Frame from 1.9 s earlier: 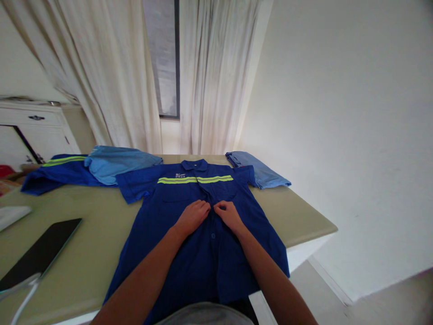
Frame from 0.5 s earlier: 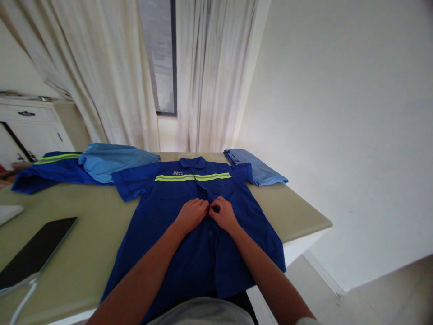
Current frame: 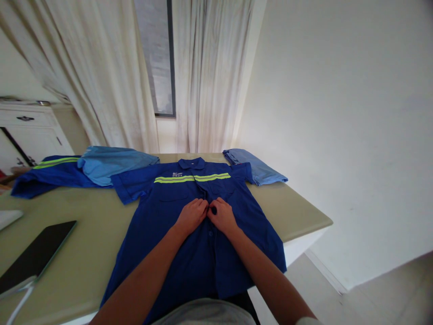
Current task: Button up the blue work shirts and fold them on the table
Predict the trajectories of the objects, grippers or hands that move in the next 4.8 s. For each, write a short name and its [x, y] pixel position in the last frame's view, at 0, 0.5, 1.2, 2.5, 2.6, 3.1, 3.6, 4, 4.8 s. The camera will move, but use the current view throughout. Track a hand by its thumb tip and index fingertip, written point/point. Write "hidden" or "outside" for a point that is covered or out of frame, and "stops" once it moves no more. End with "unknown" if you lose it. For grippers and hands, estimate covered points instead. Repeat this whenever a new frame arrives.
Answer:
left hand: [205, 209]/[207, 211] [204, 209]/[206, 210] [203, 207]/[204, 204] [199, 201]/[199, 202] [197, 202]/[198, 196] [200, 218]/[199, 206] [195, 198]/[200, 198] [196, 201]/[201, 200] [200, 204]/[203, 199]
right hand: [210, 209]/[208, 210] [211, 209]/[208, 209] [207, 210]/[206, 210] [207, 232]/[210, 213] [214, 250]/[207, 227] [199, 207]/[198, 203] [201, 209]/[201, 197] [203, 207]/[202, 197] [208, 201]/[206, 194]

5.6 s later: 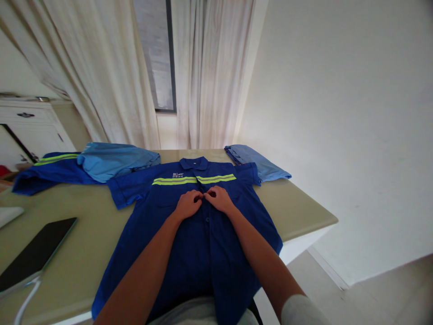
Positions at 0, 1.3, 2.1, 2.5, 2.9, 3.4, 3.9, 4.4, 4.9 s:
right hand: [207, 195]/[206, 197] [206, 194]/[204, 196] [208, 194]/[206, 197] [198, 203]/[205, 198] [202, 201]/[205, 199] stops

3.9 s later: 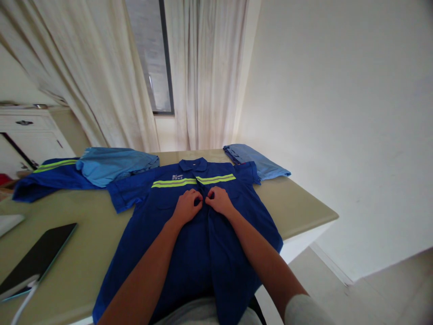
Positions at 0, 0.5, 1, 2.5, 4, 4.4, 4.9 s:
left hand: [201, 202]/[202, 201] [202, 200]/[203, 201] [200, 198]/[203, 200] [200, 197]/[199, 200] [203, 201]/[204, 201] [203, 206]/[204, 197] [195, 188]/[199, 184]
right hand: [207, 199]/[207, 198] [206, 198]/[205, 200] [204, 199]/[205, 200] [205, 199]/[204, 198] [205, 191]/[203, 188] [201, 195]/[196, 195] [213, 253]/[206, 221]

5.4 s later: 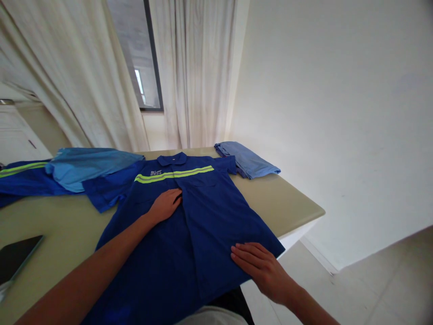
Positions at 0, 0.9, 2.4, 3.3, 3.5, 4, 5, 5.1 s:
dark blue work shirt with yellow reflective stripes: [184, 224] [181, 221] [182, 221] [182, 209] [182, 208] [181, 211] [180, 215] [180, 219]
left hand: [181, 198]/[186, 194] [174, 298]/[192, 280] [155, 194]/[154, 188] [140, 173]/[141, 171] [142, 171]/[140, 171] [129, 181]/[129, 182] unknown
right hand: [245, 266]/[229, 256] [232, 275]/[217, 263] [193, 185]/[196, 176] [209, 166]/[209, 165] [210, 164]/[210, 162] [224, 169]/[220, 167] [168, 196]/[165, 183] [168, 195]/[165, 183]

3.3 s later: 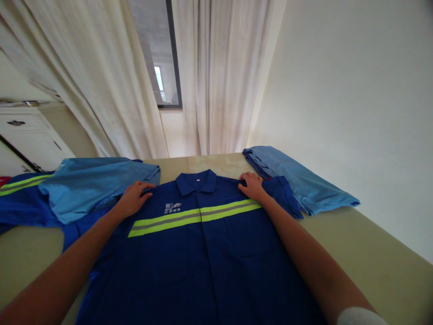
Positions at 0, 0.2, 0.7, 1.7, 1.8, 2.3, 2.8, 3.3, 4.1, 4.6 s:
dark blue work shirt with yellow reflective stripes: [205, 248] [205, 249] [205, 260] [204, 274] [203, 273] [208, 277] [207, 275] [206, 274] stops
left hand: [152, 193]/[154, 188] [154, 192]/[153, 189] [135, 211]/[137, 210] unknown
right hand: [239, 183]/[239, 181] [241, 181]/[240, 177] [261, 189]/[255, 185] [187, 239]/[183, 213] [187, 239]/[183, 213] [188, 237]/[184, 213] [188, 236]/[184, 213] [189, 236]/[184, 214] [140, 222]/[148, 208] [136, 231]/[134, 218]

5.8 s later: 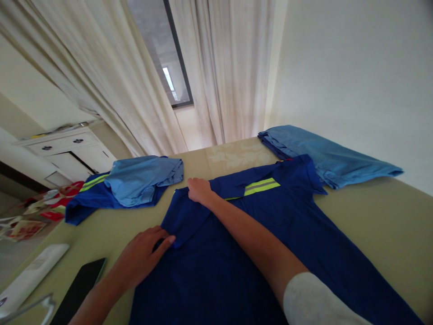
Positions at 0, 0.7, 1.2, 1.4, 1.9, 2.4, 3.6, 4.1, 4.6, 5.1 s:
dark blue work shirt with yellow reflective stripes: [230, 248] [226, 233] [225, 222] [227, 222] [223, 225] [225, 225] [230, 284] [228, 270] [225, 290] [212, 216]
left hand: [172, 237]/[173, 238] [198, 193]/[194, 183] [274, 182]/[267, 170] [273, 184]/[267, 172] [272, 194]/[268, 182] [243, 165]/[242, 169] unknown
right hand: [192, 191]/[189, 185] [297, 170]/[314, 169] [297, 182]/[305, 164] [300, 175]/[302, 155] [287, 201]/[266, 182] [293, 199]/[272, 188] outside/[363, 313] outside outside [300, 204]/[303, 196]

